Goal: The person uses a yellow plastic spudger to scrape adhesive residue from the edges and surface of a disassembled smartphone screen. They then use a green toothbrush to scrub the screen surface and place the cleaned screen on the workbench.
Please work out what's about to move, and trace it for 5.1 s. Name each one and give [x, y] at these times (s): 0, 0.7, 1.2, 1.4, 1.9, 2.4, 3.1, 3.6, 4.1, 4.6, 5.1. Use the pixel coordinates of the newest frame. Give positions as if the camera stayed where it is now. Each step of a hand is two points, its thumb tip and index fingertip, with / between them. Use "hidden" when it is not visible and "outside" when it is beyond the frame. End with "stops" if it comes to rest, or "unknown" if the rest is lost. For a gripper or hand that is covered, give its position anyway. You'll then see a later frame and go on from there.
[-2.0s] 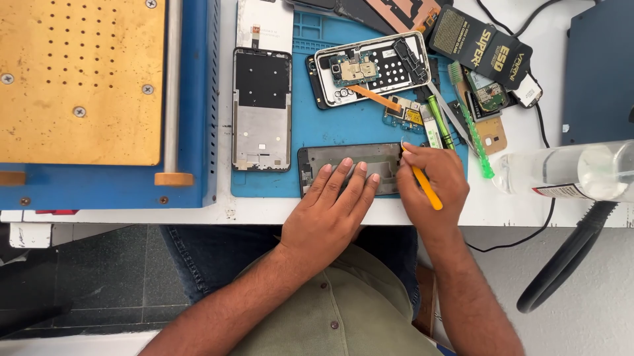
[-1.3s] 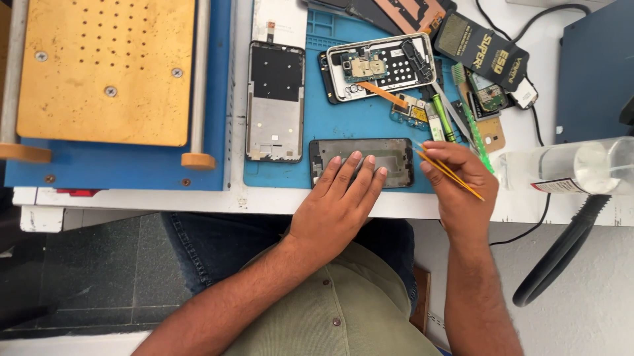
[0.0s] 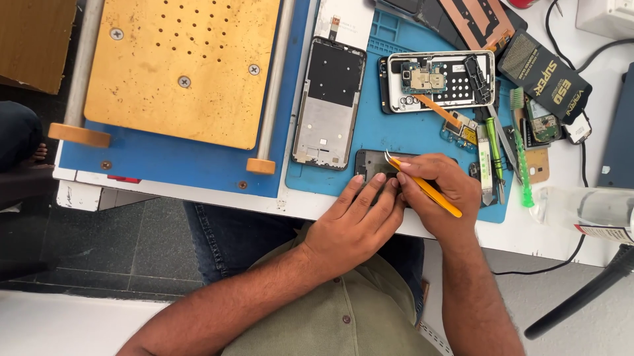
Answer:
yellow curved-tip tweezers: [424, 186] [454, 196] [413, 188] [421, 190] [406, 192] [460, 201] [508, 171] [462, 153] [445, 164] [493, 197] [447, 198]
right hand: [402, 175]/[406, 165] [434, 183]/[438, 175] [392, 179]/[392, 169] [400, 183]/[400, 170] [388, 186]/[389, 174] [433, 185]/[434, 177] [480, 165]/[482, 159] [438, 149]/[439, 145] [419, 161]/[419, 154] [472, 187]/[476, 177] [424, 182]/[428, 175]

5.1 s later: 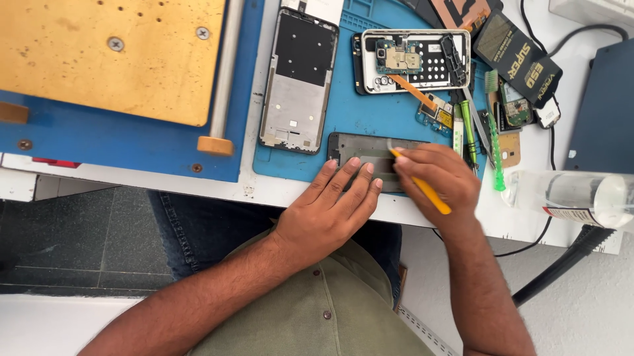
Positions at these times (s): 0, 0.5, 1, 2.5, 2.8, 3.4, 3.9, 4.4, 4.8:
yellow curved-tip tweezers: [419, 182] [390, 175] [487, 165] [473, 151] [460, 151] [413, 141] [415, 123] [418, 136] [421, 133]
right hand: [396, 166]/[400, 159] [368, 167]/[369, 156] [461, 153]/[464, 147] [437, 147]/[442, 136] [423, 144]/[427, 136] [379, 140]/[383, 130] [376, 119]/[378, 109] [381, 135]/[384, 126] [384, 133]/[386, 124]

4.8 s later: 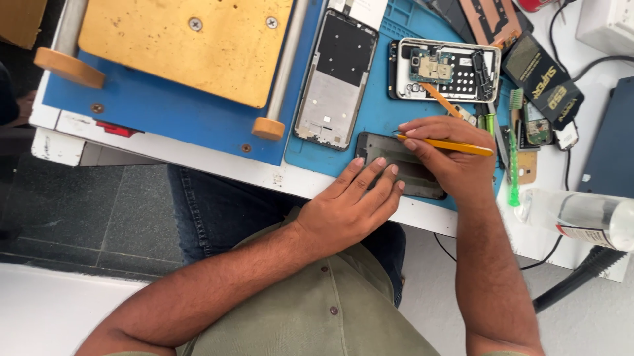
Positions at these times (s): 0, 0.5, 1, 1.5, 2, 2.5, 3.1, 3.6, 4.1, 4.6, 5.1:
yellow curved-tip tweezers: [444, 144] [417, 132] [410, 149] [590, 225] [497, 259] [487, 263] [480, 242] hidden hidden hidden hidden
left hand: [387, 203]/[394, 183] [387, 200]/[392, 181] [388, 197]/[394, 178] [379, 205]/[394, 181] [377, 212]/[391, 189] [376, 214]/[388, 191] [370, 206]/[385, 182] [360, 196]/[383, 176] [362, 197]/[383, 176] [368, 202]/[385, 178] [372, 202]/[388, 176]
right hand: [407, 141]/[411, 132] [379, 132]/[382, 127] [378, 147]/[380, 140] [565, 218]/[531, 223] [493, 250]/[476, 238] [478, 252]/[466, 240] [480, 237]/[466, 223] [559, 337]/[526, 299] [530, 332]/[497, 295] [499, 300]/[468, 269] [514, 308]/[479, 274]

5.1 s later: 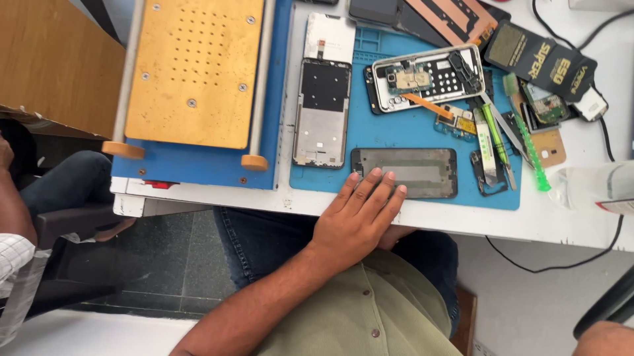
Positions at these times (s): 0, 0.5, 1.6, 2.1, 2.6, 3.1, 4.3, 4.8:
yellow curved-tip tweezers: hidden hidden [458, 211] [426, 256] [464, 223] [419, 142] [413, 168] [403, 171]
left hand: [391, 214]/[400, 187] [393, 219]/[399, 189] [361, 230]/[362, 210] [370, 247]/[363, 243] [380, 279]/[362, 271] [359, 225]/[350, 208] [366, 204]/[348, 177] [365, 201]/[360, 176]
right hand: [551, 301]/[510, 270] [610, 313]/[554, 277] [428, 215]/[434, 200] [396, 255]/[396, 239] [428, 220]/[434, 208] [387, 146]/[392, 141] [381, 172]/[384, 171] [375, 184]/[379, 182]

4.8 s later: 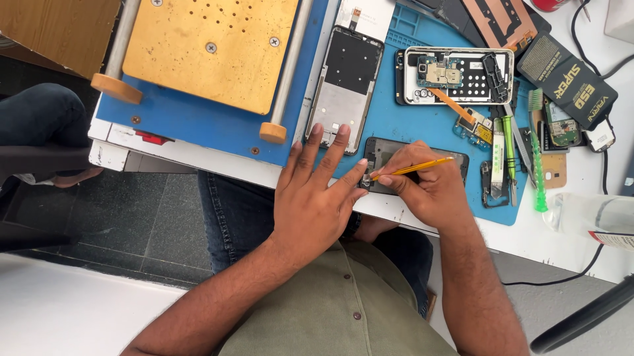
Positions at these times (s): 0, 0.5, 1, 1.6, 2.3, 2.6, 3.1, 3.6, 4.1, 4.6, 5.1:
yellow curved-tip tweezers: [410, 169] [407, 170] [417, 166] [408, 172] [410, 168] [409, 166] [488, 169] [493, 218] [467, 213] [474, 215] [485, 222]
left hand: [365, 193]/[365, 167] [364, 193]/[361, 161] [360, 194]/[360, 164] [360, 190]/[359, 166] [360, 187]/[349, 164] [358, 187]/[356, 153] [355, 184]/[361, 174] [356, 184]/[353, 182] [412, 207]/[412, 193] [397, 208]/[382, 199] [333, 171]/[356, 152]
right hand: [379, 177]/[383, 176] [380, 183]/[383, 180] [387, 183]/[391, 183] [377, 182]/[380, 178] [379, 170]/[380, 171] [376, 178]/[382, 180] [459, 166]/[455, 165] [467, 207]/[466, 199] [436, 207]/[449, 196] [443, 209]/[455, 199] [457, 219]/[466, 205]

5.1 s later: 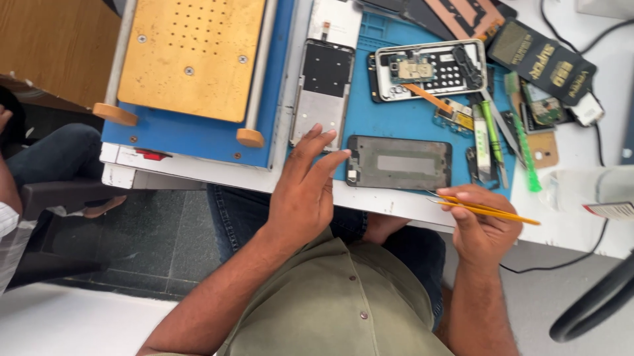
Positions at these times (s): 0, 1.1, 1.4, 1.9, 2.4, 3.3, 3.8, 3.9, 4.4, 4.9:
yellow curved-tip tweezers: [483, 210] [489, 223] [491, 221] [498, 223] [497, 227] [447, 195] [466, 194] [474, 195] [461, 244] [476, 244]
dark grey smartphone screen frame: [399, 163] [399, 163] [400, 161] [434, 109] [396, 175] [375, 158] [391, 161] [397, 165] [404, 163] [409, 175]
left hand: [327, 174]/[345, 154] [366, 204]/[357, 147] [371, 197]/[365, 136] [350, 178]/[338, 119] [327, 226]/[327, 159] [376, 219]/[344, 159] [405, 265]/[416, 219] [412, 285]/[437, 242] [375, 188]/[375, 127] [372, 213]/[352, 159]
right hand: [455, 209]/[462, 196] [464, 221]/[466, 209] [467, 219]/[471, 205] [478, 220]/[481, 207] [475, 225]/[475, 216] [433, 192]/[426, 183] [443, 187]/[443, 180] [449, 187]/[452, 180] [440, 234]/[439, 226] [449, 231]/[448, 229]

